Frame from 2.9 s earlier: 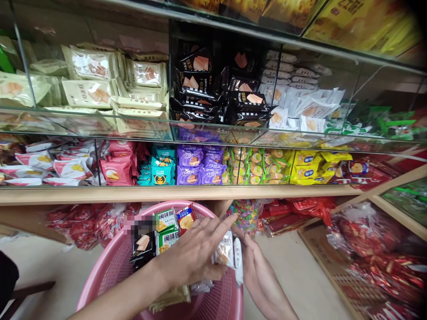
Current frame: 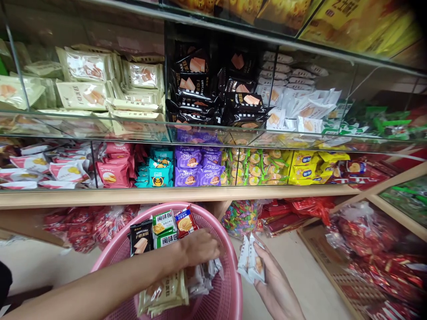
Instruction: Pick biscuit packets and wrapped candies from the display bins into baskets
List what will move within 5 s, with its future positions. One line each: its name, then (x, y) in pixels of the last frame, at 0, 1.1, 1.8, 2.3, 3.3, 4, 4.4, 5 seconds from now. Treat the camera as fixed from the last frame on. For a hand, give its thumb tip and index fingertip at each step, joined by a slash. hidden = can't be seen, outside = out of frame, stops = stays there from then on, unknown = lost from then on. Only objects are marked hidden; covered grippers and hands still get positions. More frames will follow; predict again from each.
white biscuit packets: (252, 260) (252, 260) (253, 261) (249, 259) (212, 253) (207, 257) (206, 256) (211, 259)
left hand: (216, 250)/(213, 255) (218, 260)/(216, 263) (211, 248)/(217, 250) (215, 241)/(218, 242) (188, 227)/(195, 230) (155, 317)/(162, 292) (159, 294)/(162, 286) (157, 293)/(163, 278)
right hand: (254, 247)/(252, 234) (255, 247)/(253, 235) (257, 246)/(255, 235) (253, 245)/(256, 232) (213, 249)/(218, 223) (209, 258)/(205, 235) (202, 273)/(192, 250) (208, 268)/(211, 242)

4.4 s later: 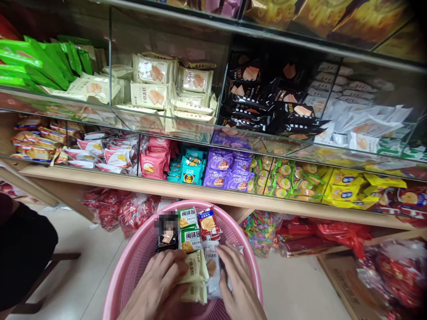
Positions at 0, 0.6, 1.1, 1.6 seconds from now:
left hand: (186, 282)/(188, 276) (185, 281)/(190, 268) (186, 284)/(192, 264) (185, 284)/(190, 267)
right hand: (225, 273)/(216, 248) (230, 270)/(234, 245) (235, 269)/(230, 250) (232, 256)/(234, 239)

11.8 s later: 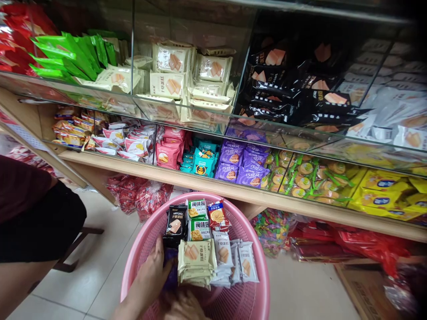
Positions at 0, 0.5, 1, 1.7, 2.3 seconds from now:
left hand: (168, 256)/(162, 237) (155, 265)/(160, 250) (166, 259)/(159, 245) (155, 262)/(161, 246) (153, 269)/(164, 258)

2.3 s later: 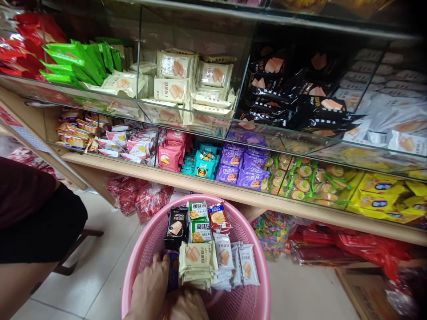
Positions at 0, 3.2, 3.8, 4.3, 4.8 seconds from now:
bunch of purple biscuit packets: (252, 179) (250, 170) (275, 197) (275, 260) (238, 243)
purple biscuit packets: (172, 270) (192, 261) (192, 261) (192, 261) hidden
left hand: (154, 271)/(165, 260) (255, 181)/(265, 165) (285, 210)/(295, 182) (284, 284)/(294, 237) (256, 270)/(247, 218)

